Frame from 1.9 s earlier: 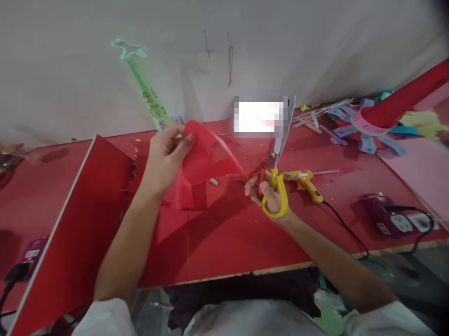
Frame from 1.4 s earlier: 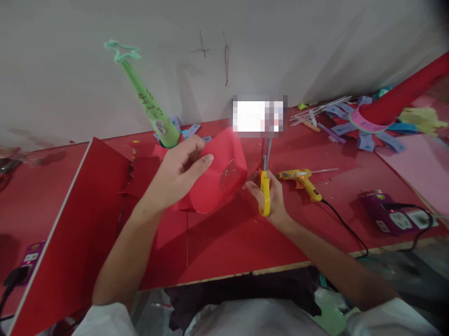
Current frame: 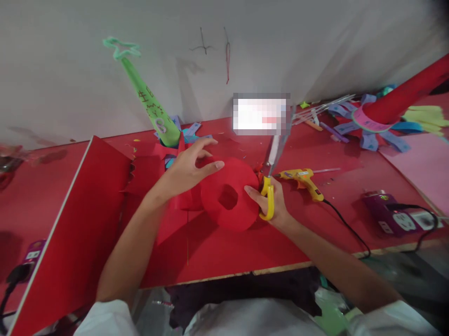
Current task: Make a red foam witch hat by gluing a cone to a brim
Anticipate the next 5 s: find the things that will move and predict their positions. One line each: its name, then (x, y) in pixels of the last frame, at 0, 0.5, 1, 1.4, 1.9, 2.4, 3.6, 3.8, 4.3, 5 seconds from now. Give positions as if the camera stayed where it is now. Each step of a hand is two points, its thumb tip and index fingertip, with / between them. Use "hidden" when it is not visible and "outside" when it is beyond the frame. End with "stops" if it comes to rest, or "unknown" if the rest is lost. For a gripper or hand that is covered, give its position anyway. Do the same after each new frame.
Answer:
red foam ring brim: (230, 194) (234, 168) (229, 158) (224, 147) (221, 158) (221, 156) (225, 160) (222, 162) (227, 156) (231, 152)
scissors with yellow and red handles: (269, 175) (263, 193) (256, 213) (245, 204) (246, 207) (247, 206) (248, 211) (248, 211) (249, 209) (252, 205)
left hand: (223, 163)/(218, 146) (214, 159)/(209, 163) unknown

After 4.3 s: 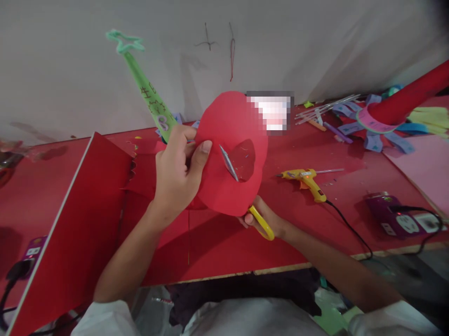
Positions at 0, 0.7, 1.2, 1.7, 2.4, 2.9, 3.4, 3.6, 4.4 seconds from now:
red foam ring brim: (232, 155) (237, 150) (235, 151) (237, 142) (231, 152) (230, 151) (237, 151) (235, 152) (229, 157)
left hand: (212, 143)/(199, 150) (215, 143)/(200, 154) (218, 146)/(203, 155) (220, 146)/(206, 152) (215, 144)/(199, 153) (211, 144)/(199, 146) (217, 150)/(203, 127) (216, 149)/(204, 125) (217, 146)/(202, 153)
right hand: (246, 221)/(243, 220) (249, 216)/(240, 208) (250, 213)/(243, 205) (254, 213)/(241, 211) (249, 218)/(239, 217) (248, 217)/(238, 216) (248, 219)/(243, 219) (247, 221)/(244, 218) (243, 223)/(244, 217)

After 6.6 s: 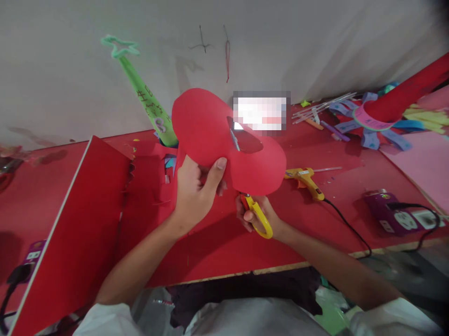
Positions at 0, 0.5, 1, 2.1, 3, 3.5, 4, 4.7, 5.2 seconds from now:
red foam ring brim: (228, 142) (217, 145) (205, 134) (231, 158) (242, 159) (272, 218) (252, 163) (255, 161) (248, 168)
scissors with yellow and red handles: (249, 201) (247, 196) (235, 212) (226, 212) (218, 202) (221, 199) (223, 196) (248, 213) (241, 199)
left hand: (228, 159)/(218, 164) (213, 149)/(199, 144) (189, 146)/(183, 127) (202, 147)/(195, 150) (212, 153)/(203, 159) unknown
right hand: (245, 216)/(241, 209) (245, 215)/(240, 213) (223, 209)/(233, 202) (231, 198)/(224, 193) (268, 161)/(272, 176) (263, 176)/(256, 179) (266, 162)/(262, 158) (274, 160)/(271, 158) (268, 163)/(265, 161)

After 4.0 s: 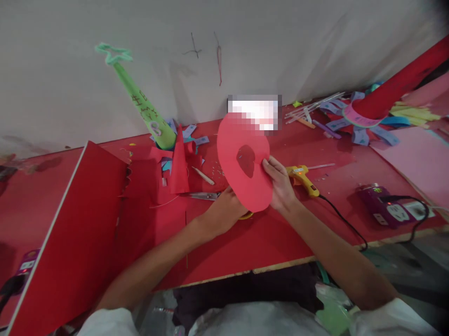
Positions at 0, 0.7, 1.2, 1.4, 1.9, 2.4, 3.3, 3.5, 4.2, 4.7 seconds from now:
red foam ring brim: (246, 161) (248, 160) (241, 167) (238, 169) (222, 189) (223, 192) (232, 203) (232, 203) (232, 203) (227, 184)
scissors with yellow and red handles: (220, 197) (246, 213) (237, 196) (232, 188) (220, 165) stops
red foam cone: (180, 168) (180, 168) (180, 168) (180, 168) (180, 168) (191, 156) (248, 172) (248, 171) (262, 163) (262, 159)
left hand: (247, 203)/(256, 204) (277, 262)/(275, 261) unknown
right hand: (260, 161)/(257, 158) (267, 158)/(265, 157) (262, 162)/(259, 160) (260, 162)/(257, 162) (239, 176)/(248, 184) (244, 174)/(242, 174) (244, 177)/(244, 166) (247, 174)/(248, 172) (256, 162)/(261, 167) (247, 167)/(256, 158)

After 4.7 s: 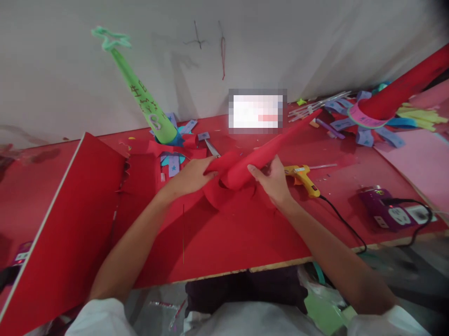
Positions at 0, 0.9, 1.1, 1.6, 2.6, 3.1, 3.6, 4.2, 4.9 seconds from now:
red foam ring brim: (226, 181) (233, 165) (236, 159) (246, 150) (259, 149) (262, 147) (257, 151) (255, 158) (250, 161)
red foam cone: (263, 156) (283, 151) (282, 154) (284, 156) (286, 159) (294, 162) (287, 158) (294, 166) (304, 178)
left hand: (217, 172)/(222, 169) (225, 170)/(229, 159) (224, 175)/(228, 148) (225, 173)/(231, 144) (223, 178)/(234, 160) (228, 177)/(232, 165) (227, 177)/(232, 175) (230, 177)/(234, 179) (231, 181)/(235, 181)
right hand: (247, 165)/(256, 156) (253, 160)/(254, 163) (252, 162)/(255, 161) (261, 160)/(264, 163) (263, 162)/(265, 164) (260, 166)/(267, 159) (262, 169)/(270, 173) unknown

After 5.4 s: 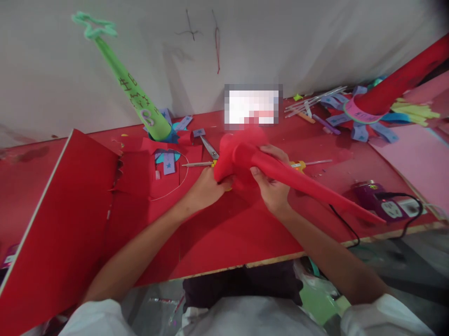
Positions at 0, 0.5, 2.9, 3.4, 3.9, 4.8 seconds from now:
red foam ring brim: (242, 161) (250, 157) hidden (252, 165) (238, 174) (231, 187)
scissors with yellow and red handles: (215, 160) (215, 160) (191, 177) (126, 195) (137, 191) (140, 203)
red foam cone: (289, 175) (288, 170) hidden (288, 135) (280, 129) (238, 160)
left hand: (231, 177)/(233, 182) (220, 176)/(231, 170) (193, 209)/(192, 216) (123, 217)/(127, 223) (152, 218)/(156, 200) (225, 189)/(220, 169)

